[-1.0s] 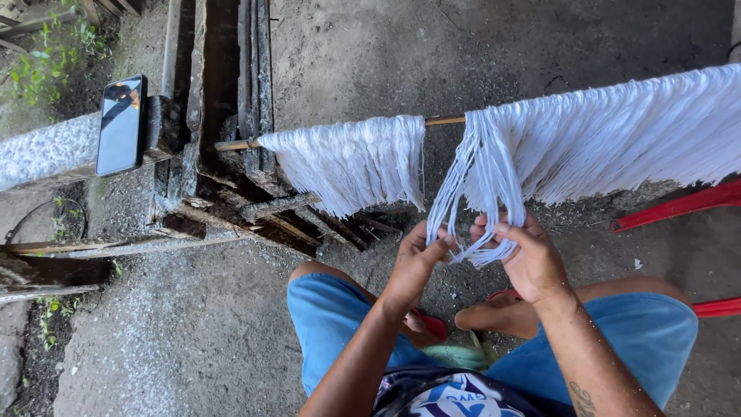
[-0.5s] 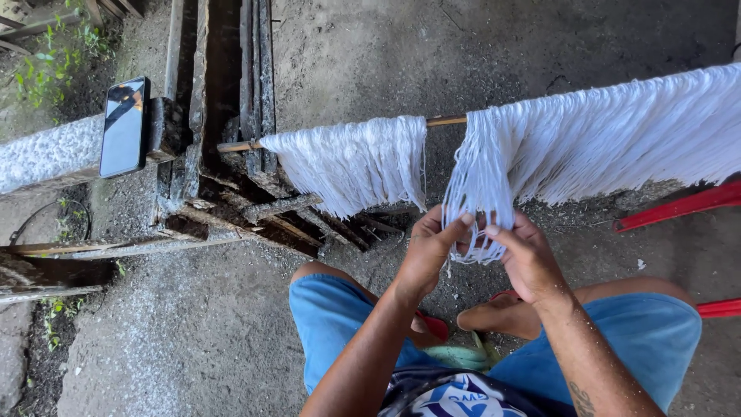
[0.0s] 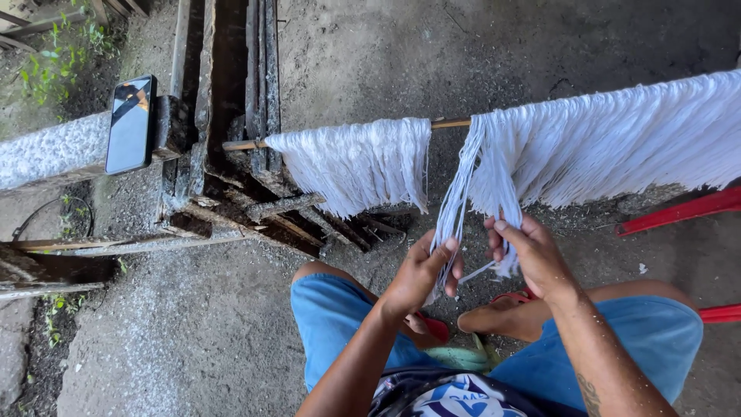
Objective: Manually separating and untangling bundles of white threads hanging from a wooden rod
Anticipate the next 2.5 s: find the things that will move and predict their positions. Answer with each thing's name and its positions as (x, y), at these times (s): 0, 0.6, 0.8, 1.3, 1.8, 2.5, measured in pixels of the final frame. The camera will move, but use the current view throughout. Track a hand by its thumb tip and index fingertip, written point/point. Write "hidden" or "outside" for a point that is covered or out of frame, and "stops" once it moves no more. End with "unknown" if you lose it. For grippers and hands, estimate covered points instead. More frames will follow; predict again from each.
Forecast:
bundle of white threads: (482, 195) (484, 190) (488, 180) (482, 196) stops
left hand: (454, 238)/(461, 243) (420, 226)/(435, 224) (432, 242)/(439, 240) (431, 237)/(438, 244) (458, 256)/(458, 266) (450, 252)/(444, 264)
right hand: (495, 224)/(486, 224) (505, 222)/(498, 222) (514, 217)/(507, 216) (488, 234)/(485, 235) (481, 219)/(472, 216) (465, 241)/(460, 250)

